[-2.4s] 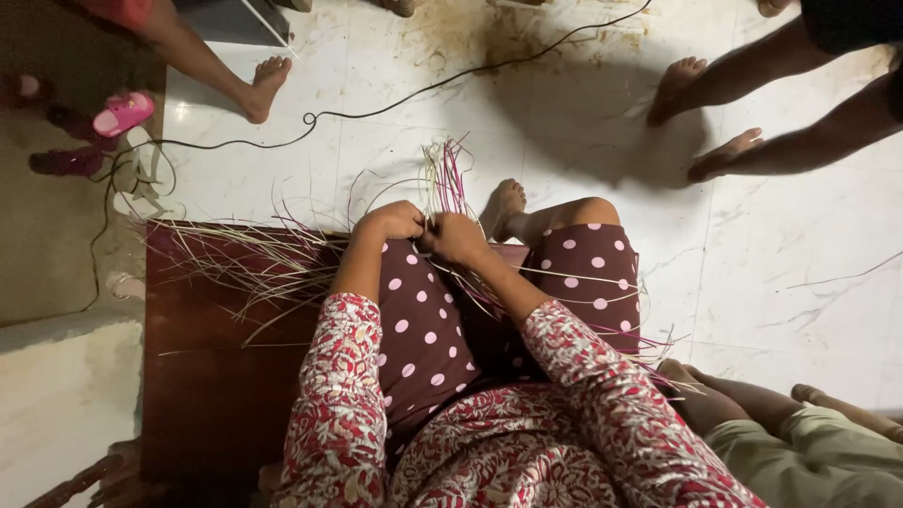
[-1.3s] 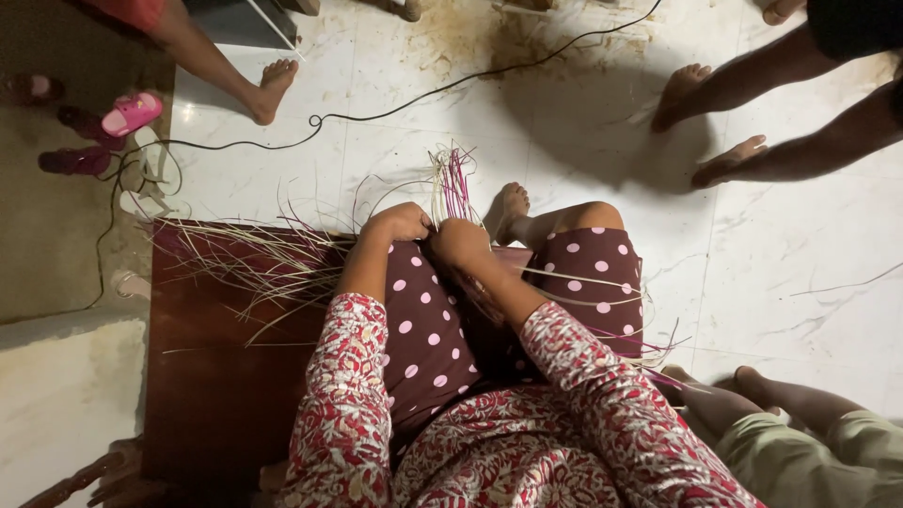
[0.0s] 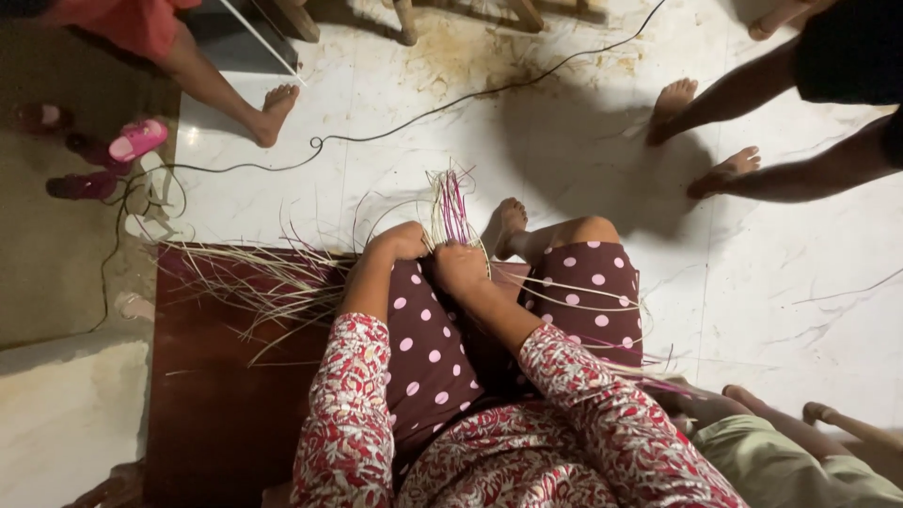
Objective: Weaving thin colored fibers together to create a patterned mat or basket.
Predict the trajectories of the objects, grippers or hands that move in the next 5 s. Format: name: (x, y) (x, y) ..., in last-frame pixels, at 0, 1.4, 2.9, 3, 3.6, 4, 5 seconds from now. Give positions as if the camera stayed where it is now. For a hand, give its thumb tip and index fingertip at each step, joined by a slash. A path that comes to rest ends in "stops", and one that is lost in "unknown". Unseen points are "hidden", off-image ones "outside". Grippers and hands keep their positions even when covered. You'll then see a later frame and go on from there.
right hand: (435, 263)/(444, 259) (434, 260)/(441, 256) (429, 276)/(435, 271) (424, 276)/(431, 274) (424, 239)/(432, 245) (436, 246)/(445, 243) (434, 242)/(444, 245)

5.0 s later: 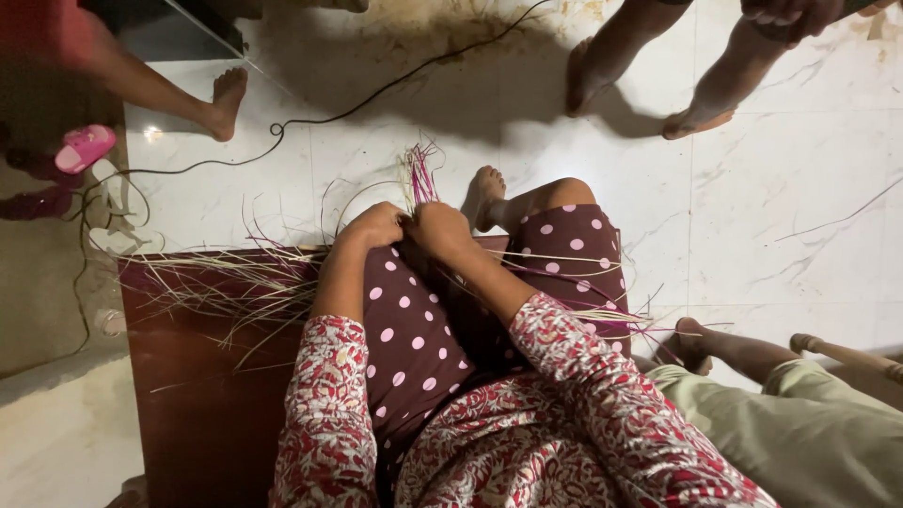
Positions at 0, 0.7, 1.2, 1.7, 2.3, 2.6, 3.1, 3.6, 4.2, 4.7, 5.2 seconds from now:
left hand: (404, 239)/(405, 239) (409, 240)/(400, 237) (405, 233)/(412, 234) (420, 227)/(420, 230) (412, 233)/(406, 234) (402, 232)/(400, 233) (427, 237)/(411, 235) (417, 237)/(418, 234) (413, 233)/(409, 235) (415, 234)/(403, 237) (419, 238)/(406, 236)
right hand: (407, 226)/(419, 228) (418, 243)/(426, 235) (412, 225)/(420, 223) (402, 250)/(418, 253) (414, 246)/(422, 245) (422, 238)/(427, 235) (426, 232)/(434, 236) (422, 240)/(433, 232) (418, 225)/(427, 218) (423, 239)/(429, 231) (424, 240)/(432, 242)

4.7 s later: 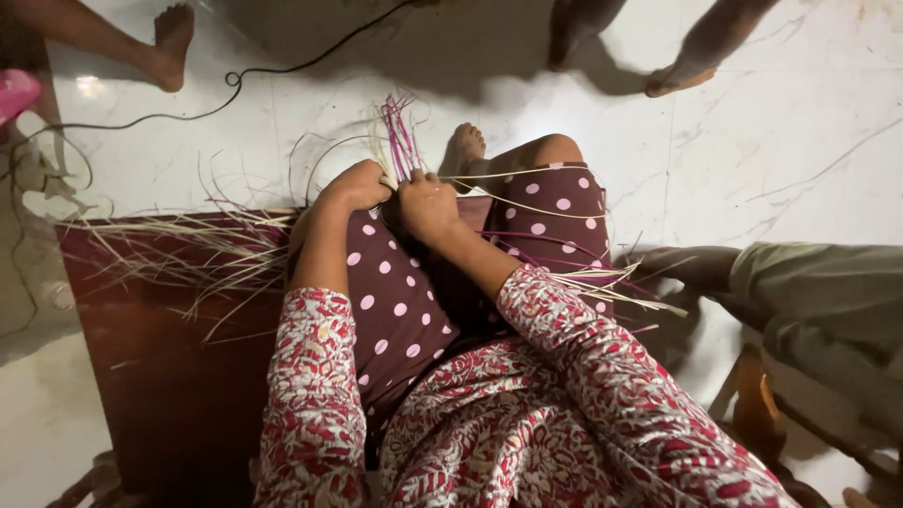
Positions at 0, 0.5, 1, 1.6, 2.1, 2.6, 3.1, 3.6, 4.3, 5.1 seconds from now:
purple and cream woven fiber piece: (401, 190) (403, 195) (400, 191) (398, 190) (402, 191) (402, 193) (397, 192) (398, 193) (405, 195) (417, 201)
left hand: (393, 197)/(381, 200) (398, 201)/(384, 199) (394, 195)/(393, 191) (388, 202)/(393, 199) (394, 202)/(393, 198) (397, 199)/(394, 198) (387, 202)/(378, 201) (394, 201)/(391, 200) (398, 199)/(399, 196) (403, 197)/(407, 187)
right hand: (401, 201)/(408, 193) (403, 202)/(411, 205) (411, 193)/(412, 189) (395, 198)/(405, 200) (406, 188)/(412, 183) (401, 189)/(408, 184) (406, 201)/(408, 195) (405, 195)/(410, 198) (409, 182)/(416, 177) (424, 184)/(436, 187)

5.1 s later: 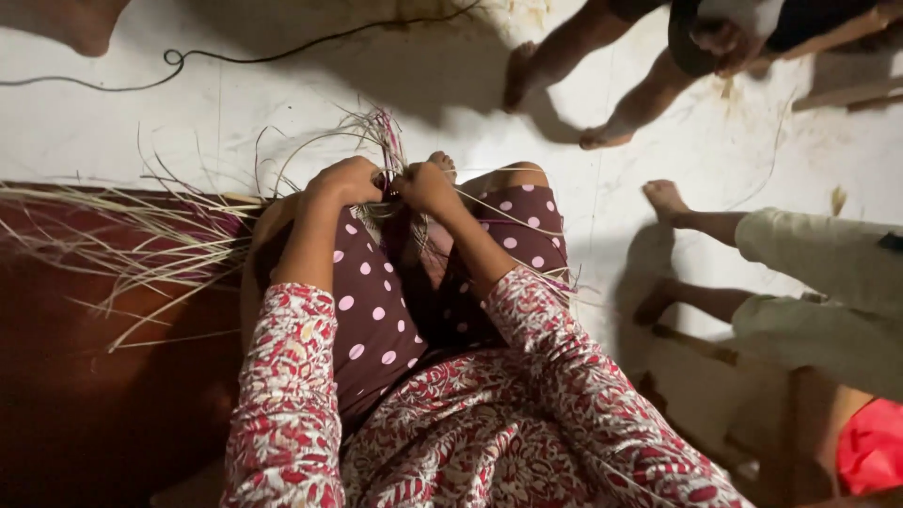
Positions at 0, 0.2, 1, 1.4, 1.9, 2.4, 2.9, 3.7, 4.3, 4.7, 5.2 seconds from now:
right hand: (397, 188)/(406, 193) (386, 184)/(398, 181) (397, 195)/(406, 199) (397, 193)/(404, 186) (398, 207)/(405, 201) (400, 189)/(404, 188) (392, 206)/(401, 199) (401, 192)/(409, 183) (402, 208)/(407, 204) (393, 189)/(407, 191) (400, 191)/(409, 184)

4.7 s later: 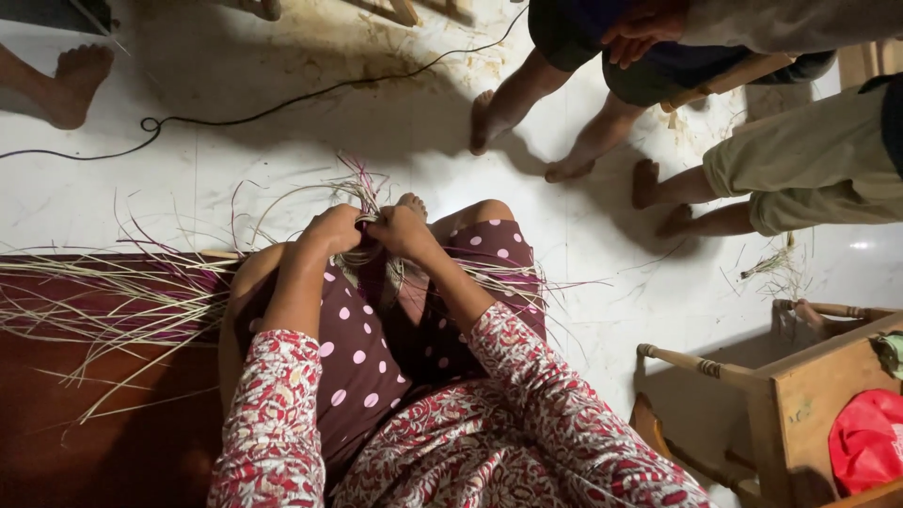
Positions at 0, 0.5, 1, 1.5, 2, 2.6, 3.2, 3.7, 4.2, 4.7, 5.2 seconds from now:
left hand: (353, 235)/(362, 235) (362, 234)/(369, 235) (360, 238)/(360, 237) (362, 224)/(356, 223) (364, 223)/(354, 224) (346, 190)/(350, 185) (329, 133)/(330, 129) (273, 119)/(267, 122) (249, 77)/(205, 58) (353, 200)/(352, 205) (374, 234)/(357, 224)
right hand: (369, 228)/(383, 230) (377, 230)/(386, 224) (377, 201)/(384, 189) (345, 267)/(361, 262) (370, 253)/(371, 238) (397, 251)/(392, 252) (393, 207)/(390, 208) (440, 299)/(434, 295) (445, 312)/(457, 312) (494, 347)/(502, 339) (414, 231)/(411, 230)

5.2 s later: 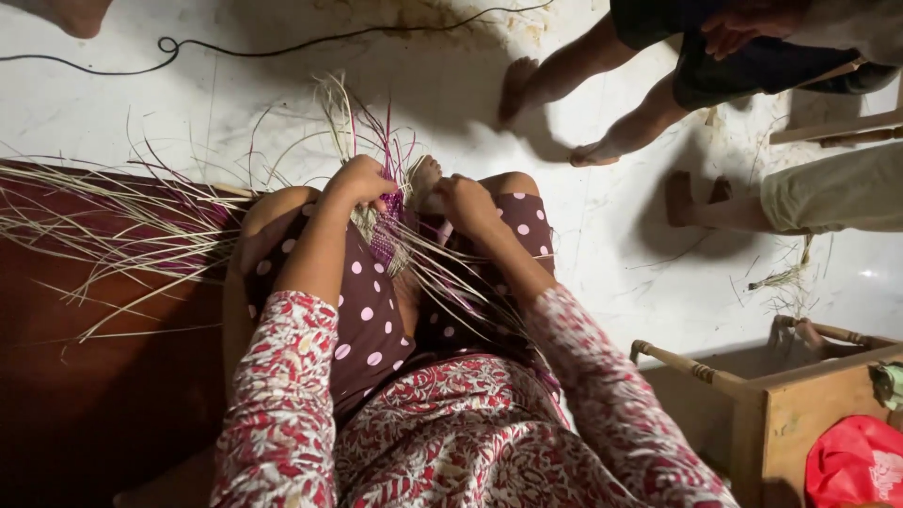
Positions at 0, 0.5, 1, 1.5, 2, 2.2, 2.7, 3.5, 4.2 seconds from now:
left hand: (397, 192)/(380, 180) (395, 196)/(389, 196) stops
right hand: (439, 195)/(436, 193) (405, 204)/(405, 190) (393, 200)/(399, 197) (403, 222)/(409, 187) (393, 187)/(401, 191) (387, 178)/(392, 185) (406, 185)/(416, 176) (401, 185)/(404, 183) (396, 179)/(399, 173)

